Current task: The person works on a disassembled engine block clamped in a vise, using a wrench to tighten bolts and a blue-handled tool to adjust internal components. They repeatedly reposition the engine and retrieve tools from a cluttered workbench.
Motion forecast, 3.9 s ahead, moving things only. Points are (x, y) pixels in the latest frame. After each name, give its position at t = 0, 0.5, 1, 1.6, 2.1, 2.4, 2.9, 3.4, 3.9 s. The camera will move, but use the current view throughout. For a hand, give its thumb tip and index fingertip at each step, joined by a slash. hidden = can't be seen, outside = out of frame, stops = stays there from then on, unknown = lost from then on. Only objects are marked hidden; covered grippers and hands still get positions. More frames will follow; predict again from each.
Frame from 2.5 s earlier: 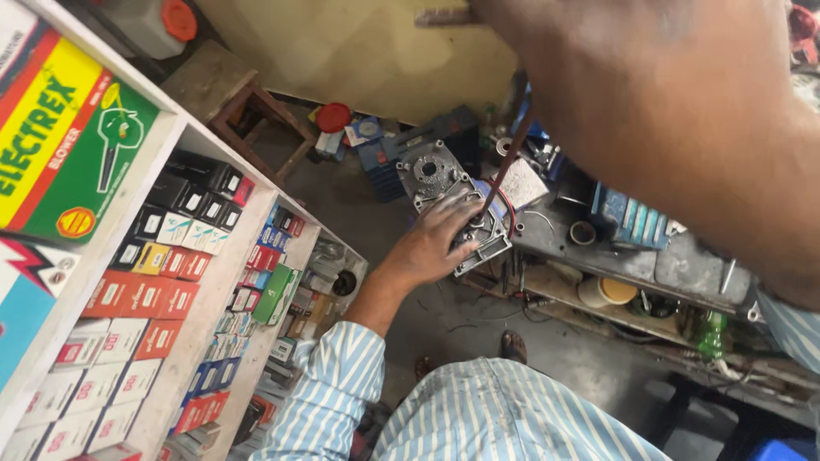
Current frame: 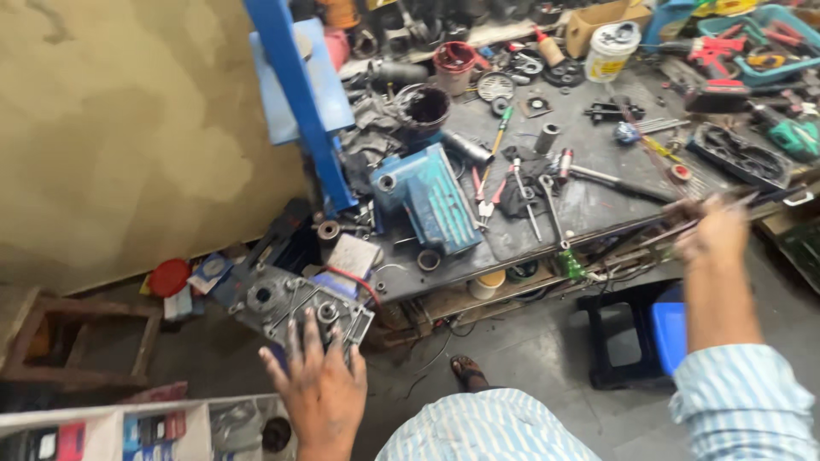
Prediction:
red T-handle socket wrench: (666, 230) (626, 151) (630, 96) stops
dark grey wiping rag: (528, 183) (528, 183) (528, 183) (549, 146) (528, 219) (542, 213) (562, 207) (535, 136) (519, 97)
right hand: (713, 188)/(706, 187) (665, 146)/(665, 144) (612, 118)/(619, 89) (627, 60)/(623, 67) (655, 96)/(644, 92) (689, 74)/(684, 71) (644, 89)/(644, 75) (614, 89)/(614, 71) (630, 75)/(625, 58)

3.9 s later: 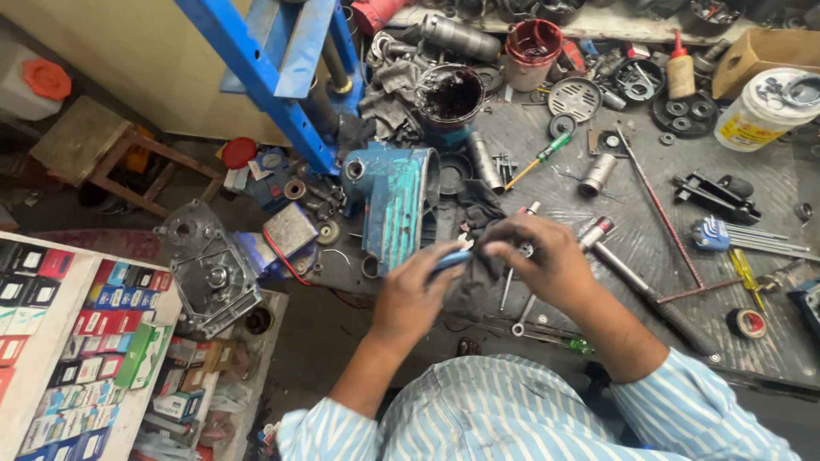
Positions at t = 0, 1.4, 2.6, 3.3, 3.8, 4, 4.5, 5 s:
blue-handled T hex key: (451, 260) (181, 353) (386, 263) (458, 210) (340, 231) (174, 281) (64, 276) outside
small round black metal cap: hidden (530, 251) (428, 243) (489, 230) hidden hidden hidden hidden
left hand: (458, 272)/(455, 239) (197, 344)/(187, 332) (402, 246)/(407, 240) (460, 228)/(464, 205) (344, 239)/(338, 214) (176, 280)/(162, 267) (60, 290)/(37, 272) outside
right hand: (495, 252)/(503, 237) (516, 252)/(525, 244) (427, 274)/(423, 252) (502, 217)/(511, 195) (652, 55)/(657, 32) unknown

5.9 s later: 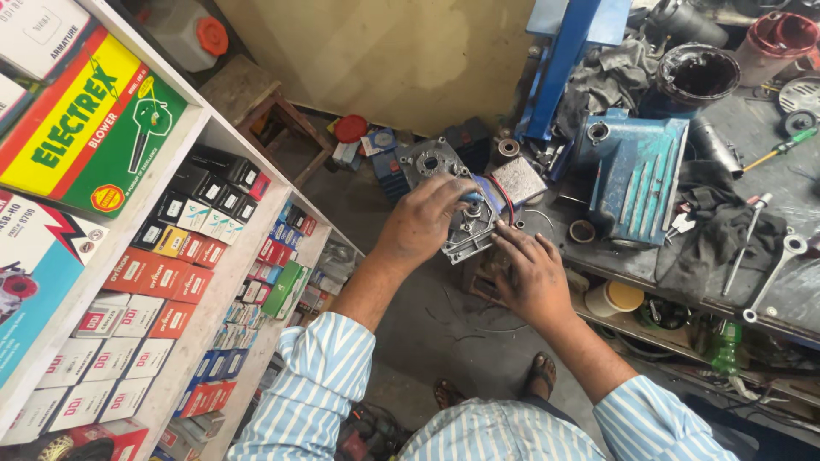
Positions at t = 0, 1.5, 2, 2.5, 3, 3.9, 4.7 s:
left hand: (463, 205)/(472, 185) (477, 174)/(479, 167) (471, 176)/(474, 161) (414, 192)/(406, 175) (373, 223)/(368, 215) (433, 150)/(429, 155) (411, 159)/(418, 180)
right hand: (496, 270)/(494, 236) (507, 235)/(493, 201) (511, 219)/(492, 187) (444, 176)/(459, 171) (419, 201)/(448, 179) (470, 173)/(480, 190) (464, 172)/(483, 185)

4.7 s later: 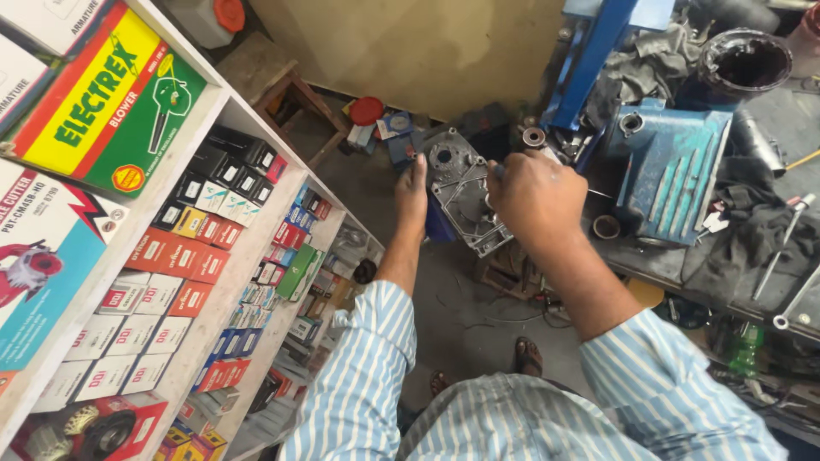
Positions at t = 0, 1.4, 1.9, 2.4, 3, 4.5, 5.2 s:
dark grey wiping rag: (741, 218) (775, 227) (644, 284) (603, 301) (740, 129) (734, 151) (734, 151)
steel vise handle rod: hidden (423, 235) (423, 235) (423, 235) (423, 235) (416, 255) (433, 285)
left hand: (428, 147)/(434, 170) (384, 301)/(408, 244) (629, 330)/(609, 267) (562, 313)/(606, 288) (420, 263)/(422, 260) (425, 254)/(437, 268) (415, 264)/(433, 280)
right hand: (490, 164)/(511, 179) (748, 249)/(771, 238) (678, 285)/(698, 281) (609, 311)/(630, 279) (683, 200)/(708, 169) (483, 229)/(482, 229) (482, 229)/(474, 231)

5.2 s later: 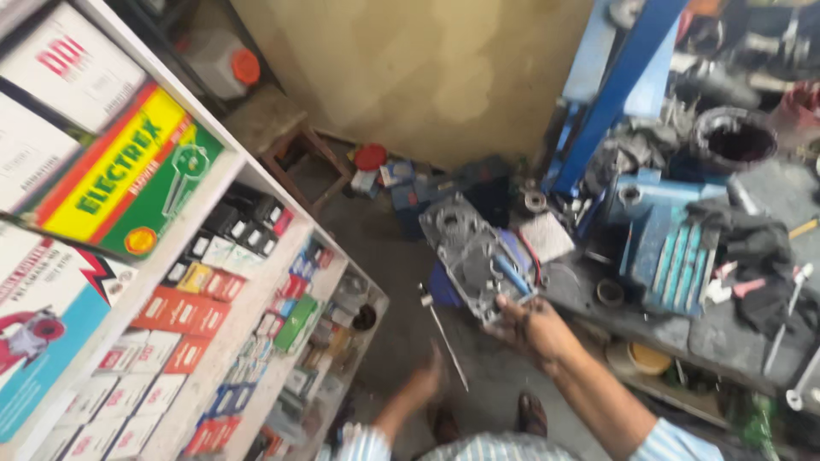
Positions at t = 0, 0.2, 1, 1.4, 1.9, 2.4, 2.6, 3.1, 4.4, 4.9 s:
steel vise handle rod: (448, 346) (409, 294) (442, 349) (411, 310) (400, 271) (424, 327) (418, 314) (398, 269) (409, 301) (406, 280)
left hand: (432, 326)/(448, 340) (384, 307)/(427, 293) (413, 339)/(441, 333) (393, 293)/(416, 296) (372, 272)/(403, 260) (410, 328)/(436, 323) (395, 307)/(440, 316) (368, 245)/(398, 257) (411, 256)/(421, 264) (376, 226)/(386, 250)

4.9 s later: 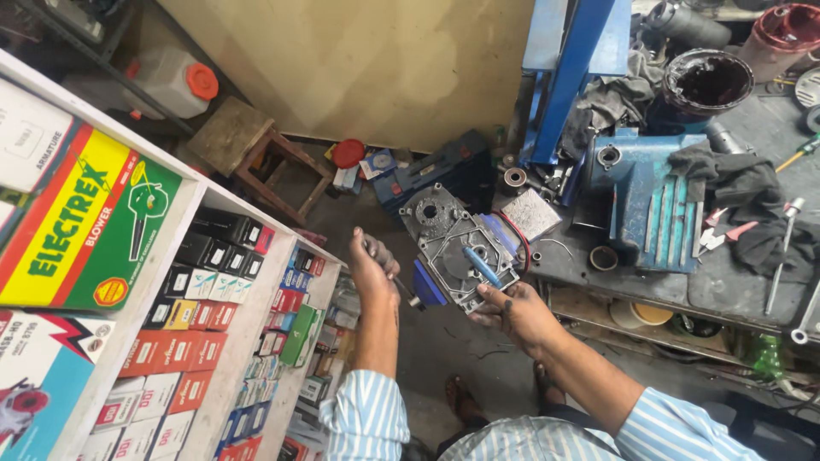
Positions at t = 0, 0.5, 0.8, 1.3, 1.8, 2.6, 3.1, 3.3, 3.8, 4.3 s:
dark grey wiping rag: (728, 178) (728, 178) (728, 178) (728, 178) (728, 178) (728, 178) (756, 157) (742, 188) (607, 300) (571, 309)
blue-handled T hex key: (482, 266) (482, 266) (482, 266) (482, 266) (494, 266) (502, 259) (501, 257) (489, 256) stops
grey cast metal engine housing: (459, 250) (456, 244) (459, 245) (457, 243) (482, 241) (487, 244) (492, 246) (475, 250) stops
steel vise handle rod: (395, 278) (401, 285) (402, 286) (411, 284) hidden hidden hidden hidden (437, 315) (437, 315)
left hand: (354, 229)/(369, 252) (367, 252)/(382, 274) (376, 250)/(385, 267) (393, 251)/(400, 268) (487, 272)/(500, 248) (497, 267)/(511, 249) (505, 267)/(507, 235) (499, 290)/(477, 263) (566, 375)/(585, 332) (549, 323)/(570, 314)
right hand: (484, 286)/(482, 292) (484, 281)/(484, 287) (485, 282)/(484, 291) (490, 281)/(484, 291) (546, 245)/(530, 238) (607, 215)/(617, 177) (789, 144)/(783, 147) outside/(814, 163) (670, 246)/(659, 240) (625, 293)/(611, 263)

